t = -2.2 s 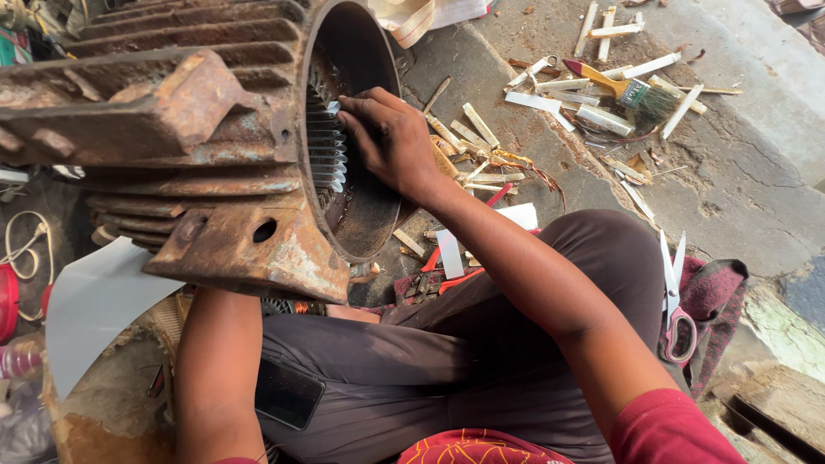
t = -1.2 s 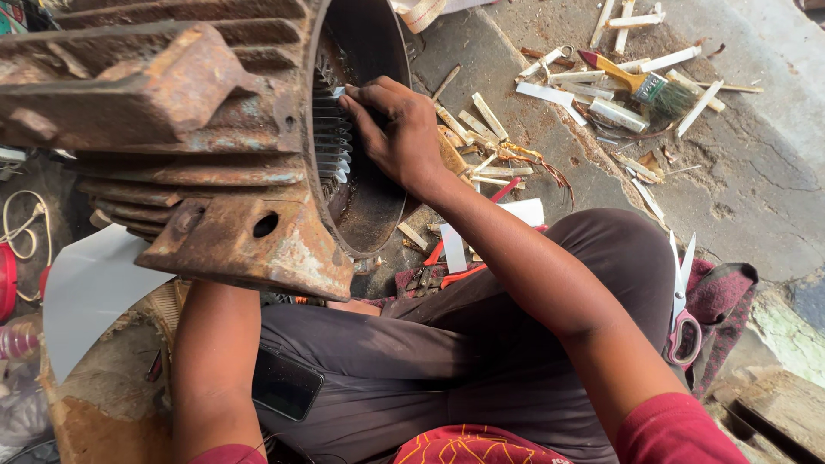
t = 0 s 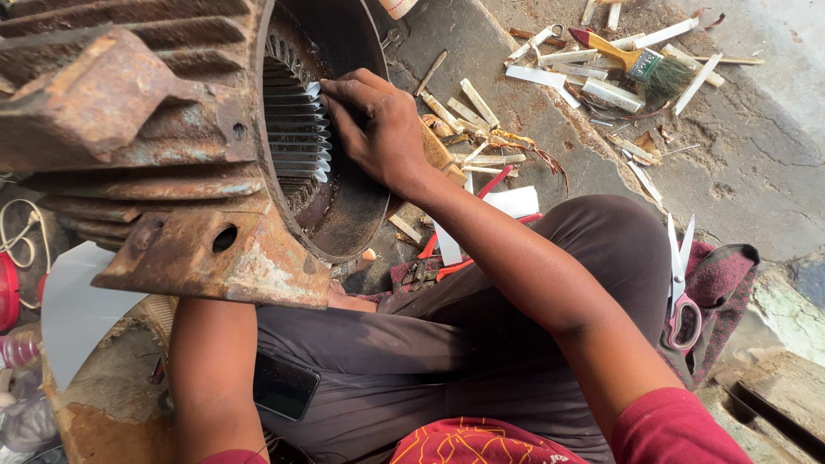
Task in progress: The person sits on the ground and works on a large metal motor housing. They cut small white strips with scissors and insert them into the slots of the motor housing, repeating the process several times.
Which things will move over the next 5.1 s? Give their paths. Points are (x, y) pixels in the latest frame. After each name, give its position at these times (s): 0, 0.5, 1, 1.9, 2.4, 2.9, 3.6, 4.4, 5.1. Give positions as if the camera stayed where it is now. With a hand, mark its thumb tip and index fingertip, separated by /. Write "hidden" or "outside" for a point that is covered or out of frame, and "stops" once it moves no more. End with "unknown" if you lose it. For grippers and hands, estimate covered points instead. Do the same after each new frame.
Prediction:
rusty finned metal motor housing: (187, 135) (197, 136) (209, 134) (181, 194) (223, 241) (221, 178) (233, 119) (219, 90) (169, 110)
left hand: (160, 137)/(195, 122) (139, 140)/(172, 122) outside (143, 325)/(89, 273) (287, 299)/(289, 266) (244, 262)/(259, 236) (314, 217)/(320, 192) (240, 229)/(241, 208) (129, 304)/(122, 252)
right hand: (328, 101)/(323, 84) (350, 81)/(347, 53) (376, 51)/outside (355, 87)/(331, 27) (290, 158)/(258, 109) (331, 143)/(310, 92) (276, 20)/outside (314, 31)/outside (292, 64)/outside

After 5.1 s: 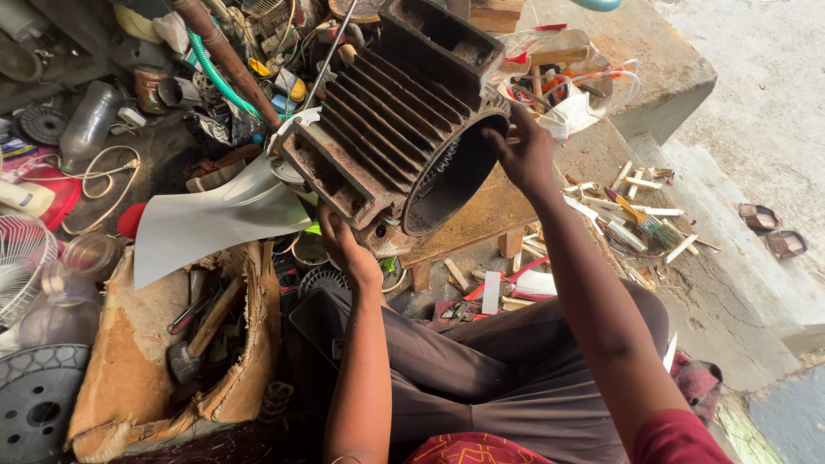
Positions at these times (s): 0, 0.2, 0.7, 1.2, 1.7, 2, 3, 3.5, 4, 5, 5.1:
rusty finned metal motor housing: (397, 126) (397, 131) (397, 158) stops
flat white insulation strip: (491, 293) (491, 293) (492, 295) (477, 270) (476, 291) (475, 296) (467, 296) stops
left hand: (335, 216)/(331, 188) (345, 222)/(326, 196) (474, 297)/(473, 281) (467, 286)/(456, 269) (470, 286)/(469, 277) (462, 278)/(465, 274) (459, 275)/(457, 270) (457, 276)/(455, 271) (456, 277)/(456, 273) stops
right hand: (483, 132)/(510, 98) (505, 160)/(528, 127) (496, 282)/(489, 266) (497, 279)/(496, 272) (479, 273)/(478, 267) (477, 275)/(474, 274) (468, 276)/(466, 269) (464, 274)/(464, 269) (464, 278)/(464, 273) stops

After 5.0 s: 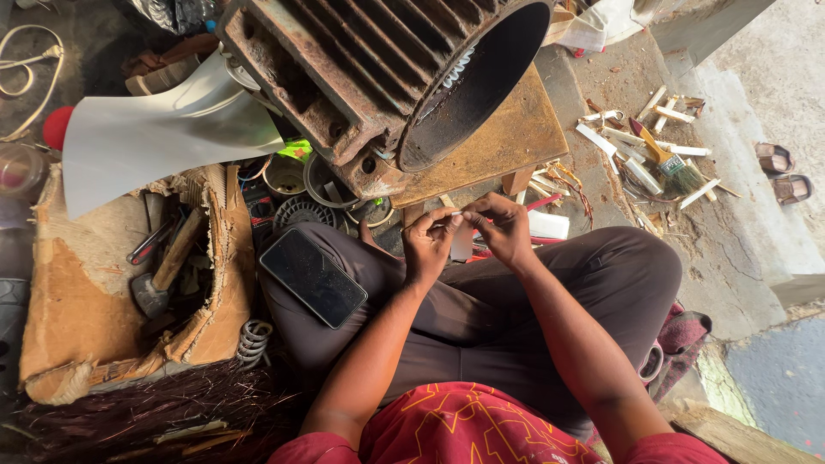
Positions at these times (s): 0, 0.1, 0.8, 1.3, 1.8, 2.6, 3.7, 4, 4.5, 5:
flat white insulation strip: (462, 238) (460, 239) (461, 238) (457, 234) (463, 235) (460, 238) (461, 224) (457, 215) (462, 229) (465, 228)
right hand: (466, 215)/(466, 213) (463, 217)/(464, 215) (466, 214)/(467, 216) (462, 219)/(463, 214) (471, 216)/(476, 215) (465, 216)/(467, 211) (470, 225)/(466, 215) (484, 205)/(488, 202) (467, 212)/(468, 211) (482, 208)/(481, 207)

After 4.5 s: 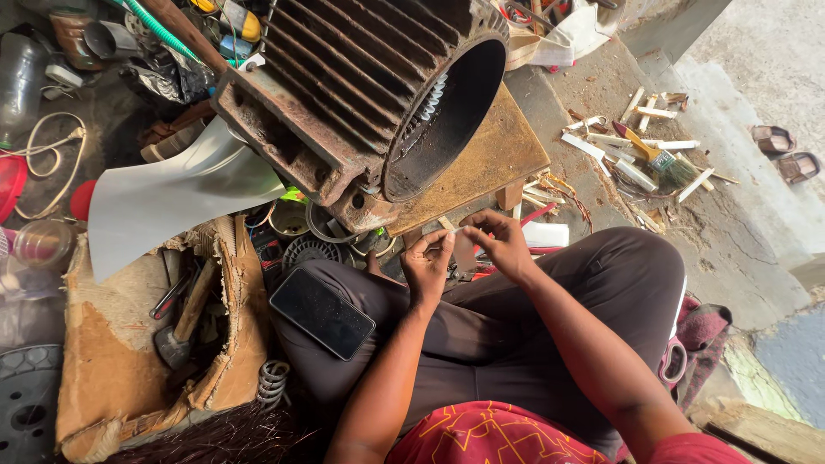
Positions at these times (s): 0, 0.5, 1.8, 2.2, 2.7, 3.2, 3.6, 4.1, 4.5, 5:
flat white insulation strip: (463, 249) (464, 248) (468, 230) (466, 256) (465, 263) (461, 260) (464, 259) (458, 260) (460, 251) (459, 252)
left hand: (451, 236)/(452, 234) (450, 240)/(447, 234) (465, 249)/(464, 255) (459, 243)/(459, 237) (453, 241)/(453, 236) stops
right hand: (465, 232)/(466, 230) (478, 226)/(477, 226) (484, 213)/(485, 204) (473, 233)/(472, 231) (463, 246)/(459, 239) (460, 240)/(458, 235) stops

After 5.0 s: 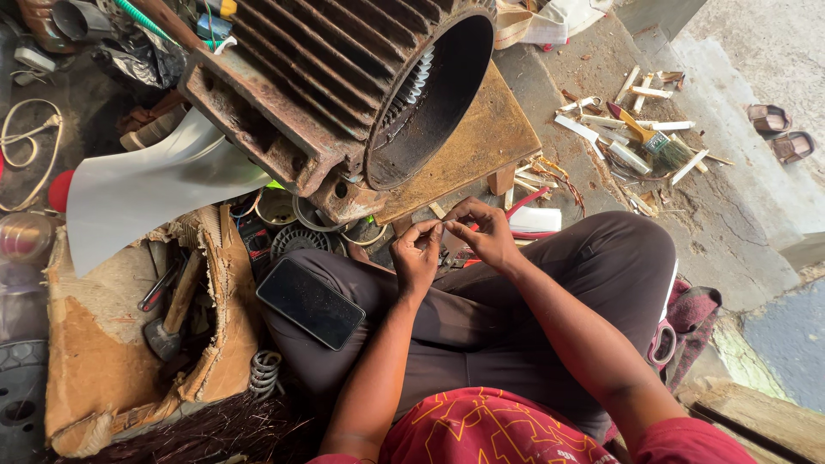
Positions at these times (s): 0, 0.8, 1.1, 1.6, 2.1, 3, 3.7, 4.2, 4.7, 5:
flat white insulation strip: (450, 238) (449, 237) (454, 239) (452, 242) (454, 240) (489, 203) (490, 159) (474, 145) stops
red-handled pliers: (458, 259) (458, 259) (458, 259) (458, 259) (458, 259) (458, 259) (518, 238) (664, 198) (595, 159) (574, 158)
left hand: (441, 226)/(441, 224) (441, 227)/(438, 225) (446, 227)/(447, 219) (442, 227)/(444, 225) (445, 225)/(444, 222) (459, 210)/(473, 196) (486, 142)/(505, 137) (489, 179)/(491, 154) (499, 183)/(505, 159) (496, 181)/(502, 162)
right hand: (448, 227)/(450, 225) (450, 227)/(449, 221) (451, 221)/(455, 217) (451, 227)/(454, 222) (457, 220)/(463, 218) (505, 216)/(501, 208) (449, 238)/(448, 235) (555, 180)/(540, 171) (538, 163)/(521, 141) (530, 168)/(517, 144)

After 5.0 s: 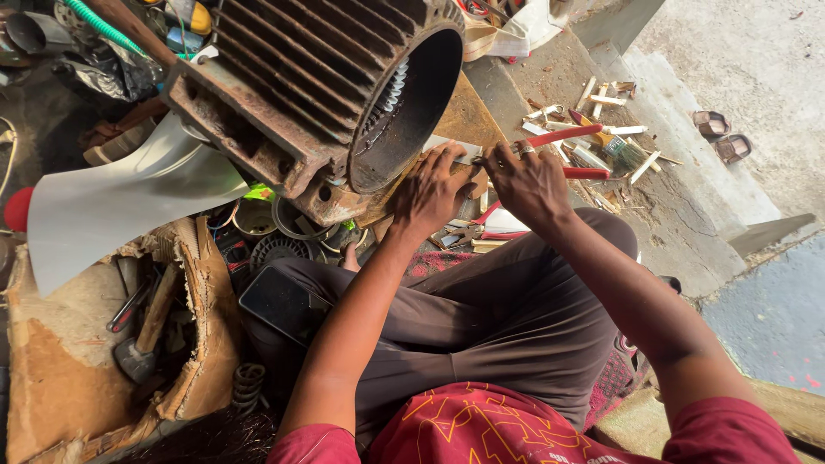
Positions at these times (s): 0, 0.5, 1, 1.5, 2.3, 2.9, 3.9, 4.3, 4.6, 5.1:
red-handled pliers: (541, 153) (538, 149) (537, 150) (543, 145) (540, 156) (543, 153) (539, 167) (538, 173) (538, 174) (538, 182)
left hand: (471, 184)/(476, 166) (471, 181)/(474, 168) (470, 182)/(482, 161) (476, 164)/(465, 136) (470, 160)/(477, 120) (472, 156)/(478, 126) (473, 163)/(481, 141) (473, 164)/(481, 143) (473, 163)/(482, 143) (480, 164)/(483, 141)
right hand: (502, 172)/(489, 149) (498, 157)/(492, 144) (500, 162)/(491, 146) (505, 158)/(496, 142) (503, 171)/(491, 152) (505, 158)/(493, 143) (502, 173)/(498, 151) (503, 179)/(495, 155) (500, 180)/(495, 156) (508, 188)/(497, 162)

